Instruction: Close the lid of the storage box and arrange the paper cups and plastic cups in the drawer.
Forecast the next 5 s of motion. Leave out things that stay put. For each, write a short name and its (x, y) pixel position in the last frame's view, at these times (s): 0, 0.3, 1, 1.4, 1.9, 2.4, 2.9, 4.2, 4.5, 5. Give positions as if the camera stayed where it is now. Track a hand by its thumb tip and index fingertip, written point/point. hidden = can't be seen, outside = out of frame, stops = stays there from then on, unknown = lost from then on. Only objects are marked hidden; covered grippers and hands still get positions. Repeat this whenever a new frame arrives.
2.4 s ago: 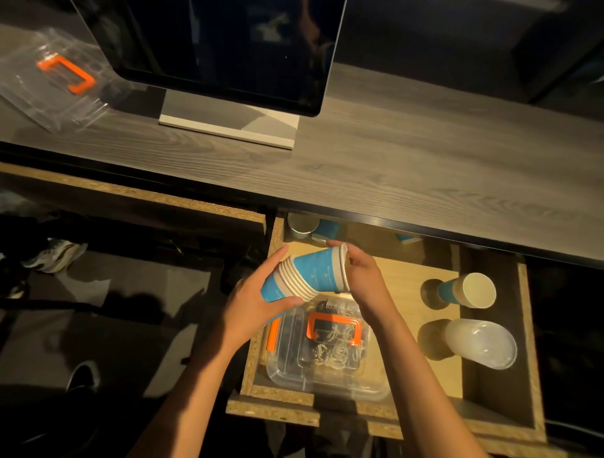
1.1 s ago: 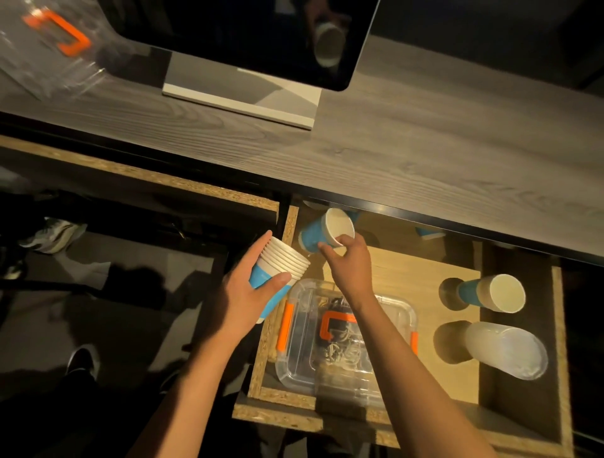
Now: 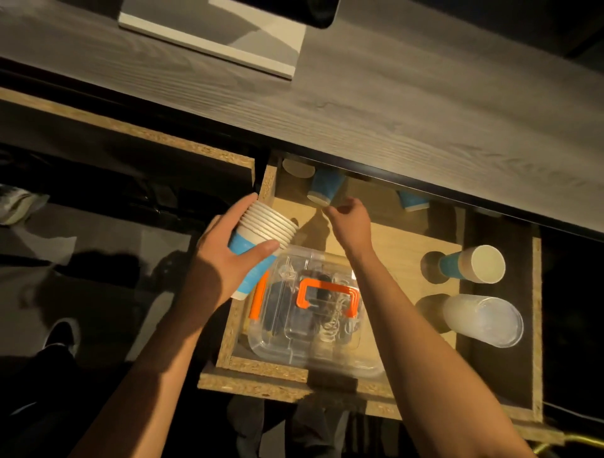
tall stack of blue paper cups: (259, 244) (261, 227) (281, 256) (315, 273) (342, 288) (320, 268) (308, 251) (397, 296) (389, 288) (370, 259)
blue paper cup: (325, 186) (325, 183) (348, 205) (359, 223) (387, 256) hidden hidden hidden hidden hidden
left hand: (272, 244)/(254, 195) (273, 229)/(256, 180) (290, 259)/(284, 207) (328, 291)/(320, 219) (360, 305)/(351, 229) (337, 259)/(320, 215) (322, 245)/(307, 202) (401, 303)/(403, 244) (400, 283)/(396, 235) (378, 260)/(366, 213)
right hand: (324, 204)/(338, 201) (318, 191)/(322, 201) (331, 229)/(366, 202) (343, 257)/(378, 200) (384, 255)/(369, 239) (367, 208)/(372, 203) (346, 198)/(348, 201) (440, 259)/(419, 281) (435, 240)/(421, 237) (405, 207)/(416, 207)

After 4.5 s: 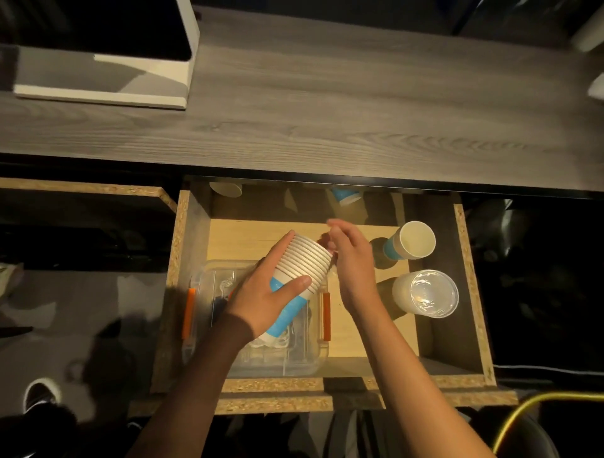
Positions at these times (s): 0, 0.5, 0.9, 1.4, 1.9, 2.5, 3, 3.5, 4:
tall stack of blue paper cups: (294, 281) (279, 258) (284, 265) (285, 300) (262, 315) (220, 302) (168, 273) (166, 270) (217, 284)
blue paper cup: (346, 195) (348, 198) (342, 221) (349, 228) (300, 248) hidden hidden hidden hidden
blue paper cup: (226, 189) (226, 189) (226, 189) (226, 189) (226, 189) (226, 189) (226, 189) (230, 195) (275, 226)
left hand: (305, 274)/(291, 229) (286, 256)/(268, 215) (291, 266)/(273, 223) (291, 299)/(269, 249) (271, 321)/(248, 264) (245, 289)/(211, 237) (174, 257)/(144, 219) (173, 255)/(144, 216) (237, 291)/(207, 238)
right hand: (336, 226)/(323, 226) (337, 202)/(351, 200) (327, 238)/(349, 228) (332, 242)/(378, 207) (290, 275)/(326, 225) (235, 255)/(213, 247) (233, 203)/(244, 214) (247, 198)/(249, 202) (290, 228)/(291, 213)

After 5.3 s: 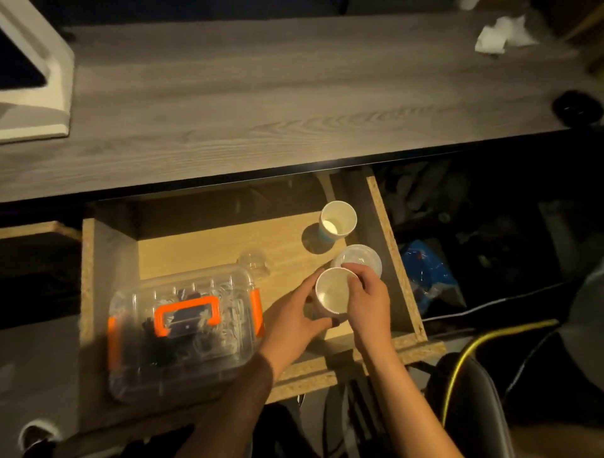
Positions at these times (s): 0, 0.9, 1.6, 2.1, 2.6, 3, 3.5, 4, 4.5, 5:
tall stack of blue paper cups: (335, 291) (334, 310) (369, 309) (371, 311) (362, 318) (357, 315) (349, 325) (359, 316) (372, 304) (382, 300)
short stack of blue paper cups: hidden hidden hidden hidden hidden (413, 277) (329, 288) (317, 299) (336, 326) (344, 324)
left hand: (343, 322)/(328, 269) (319, 301)/(321, 285) (366, 296)/(362, 291) (368, 289)/(361, 282) (356, 287)/(356, 299) (347, 287)/(345, 295) (319, 286)/(315, 269) (309, 299)/(309, 284) (328, 314)/(331, 310) (343, 302)/(352, 300)
right hand: (350, 274)/(339, 266) (360, 268)/(374, 260) (392, 297)/(386, 285) (395, 303)/(386, 295) (378, 301)/(375, 295) (430, 263)/(425, 247) (342, 282)/(335, 272) (382, 310)/(372, 295) (385, 304)/(388, 282) (363, 309)/(366, 275)

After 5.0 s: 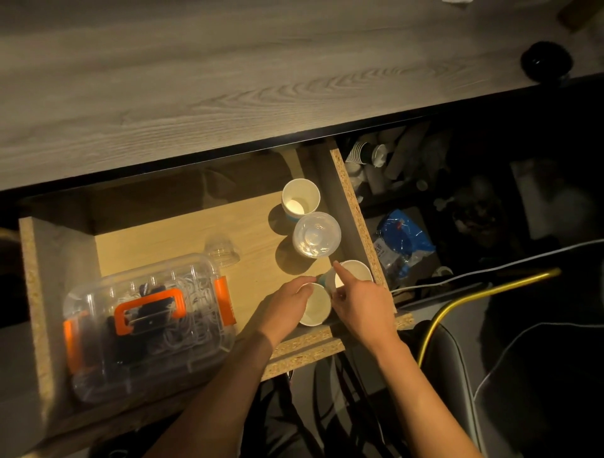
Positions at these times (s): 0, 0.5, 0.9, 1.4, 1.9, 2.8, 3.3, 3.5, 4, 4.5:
tall stack of blue paper cups: (349, 277) (343, 294) stops
stack of clear plastic cups: (316, 235) (316, 235) (320, 238) (329, 250) (329, 251) (331, 247) (323, 252) (312, 259) (295, 243) (301, 225)
clear plastic cup: (221, 250) (221, 250) (221, 250) (221, 250) (221, 250) (221, 250) (221, 250) (221, 250) (225, 249) (244, 229)
left hand: (312, 282)/(322, 279) (293, 244)/(291, 236) (314, 237)/(314, 225) (314, 253)/(312, 248) (296, 292)/(299, 285) (316, 244)/(309, 233) (304, 240)/(299, 231) (268, 226)/(268, 218) (236, 251)/(235, 231) (241, 205)/(243, 206)
right hand: (332, 287)/(334, 253) (335, 249)/(337, 228) (328, 233)/(329, 219) (342, 249)/(335, 223) (348, 240)/(340, 220) (358, 237)/(352, 227) (347, 239)/(343, 227) (329, 240)/(327, 217) (310, 232)/(305, 218) (326, 221)/(322, 203)

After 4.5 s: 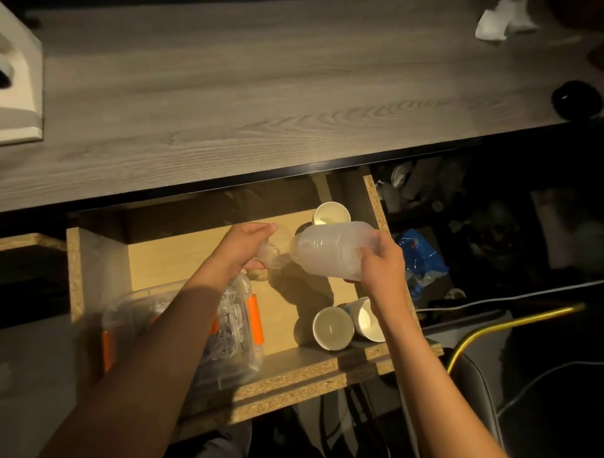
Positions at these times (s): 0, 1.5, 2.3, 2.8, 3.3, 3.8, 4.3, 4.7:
stack of clear plastic cups: (335, 249) (361, 272) (355, 269) (358, 276) (348, 275) (334, 280) (352, 268) (350, 276)
few nested clear plastic cups: hidden hidden hidden hidden (381, 257) (332, 259) (326, 262) (302, 277)
left hand: (275, 225)/(275, 225) (354, 264)/(350, 256) (338, 254)/(344, 253) (343, 255)/(345, 256) (338, 246)/(341, 253) (330, 249)/(325, 242) (315, 248)/(315, 239) (286, 262)/(290, 265)
right hand: (362, 248)/(360, 232) (385, 272)/(382, 254) (379, 263)/(379, 256) (378, 264)/(383, 260) (397, 249)/(394, 244) (343, 257)/(343, 243) (360, 250)/(361, 232) (370, 274)/(363, 249)

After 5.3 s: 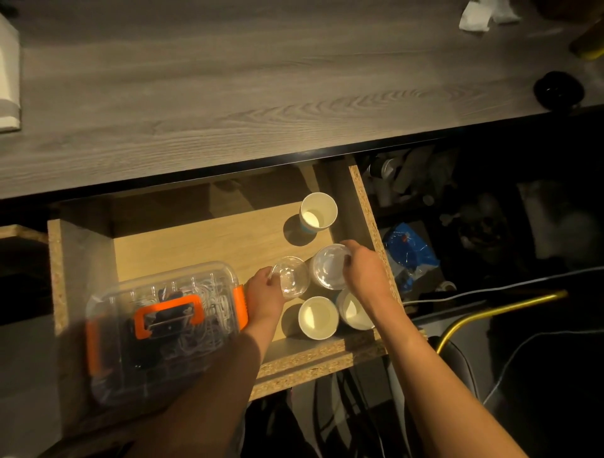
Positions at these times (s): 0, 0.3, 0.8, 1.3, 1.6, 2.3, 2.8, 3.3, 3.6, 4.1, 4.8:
short stack of blue paper cups: (318, 212) (318, 212) (318, 212) (318, 212) (318, 212) (318, 212) (318, 212) (318, 212) (318, 212) (316, 224) (331, 276)
stack of clear plastic cups: (331, 266) (330, 265) (337, 265) (327, 267) (326, 268) (311, 274) (301, 273) (288, 286) (288, 291) (289, 294) (295, 300)
few nested clear plastic cups: (290, 277) (290, 283) (295, 280) (292, 288) (289, 294) (277, 314) (268, 329) stops
left hand: (276, 273)/(274, 268) (282, 271)/(267, 251) (305, 274)/(296, 251) (286, 270)/(285, 263) (280, 270)/(279, 267) (291, 260)/(302, 263) (280, 256)/(278, 267) (273, 269)/(284, 262) (279, 263)/(288, 265) (286, 260)/(291, 261) (316, 244)/(318, 251)
right hand: (349, 257)/(344, 239) (343, 264)/(343, 245) (355, 264)/(352, 242) (350, 257)/(341, 242) (345, 260)/(336, 244) (318, 263)/(307, 253) (301, 258)/(298, 254) (288, 273)/(287, 260) (296, 258)/(300, 253) (323, 227)/(328, 215) (346, 266)/(341, 252)

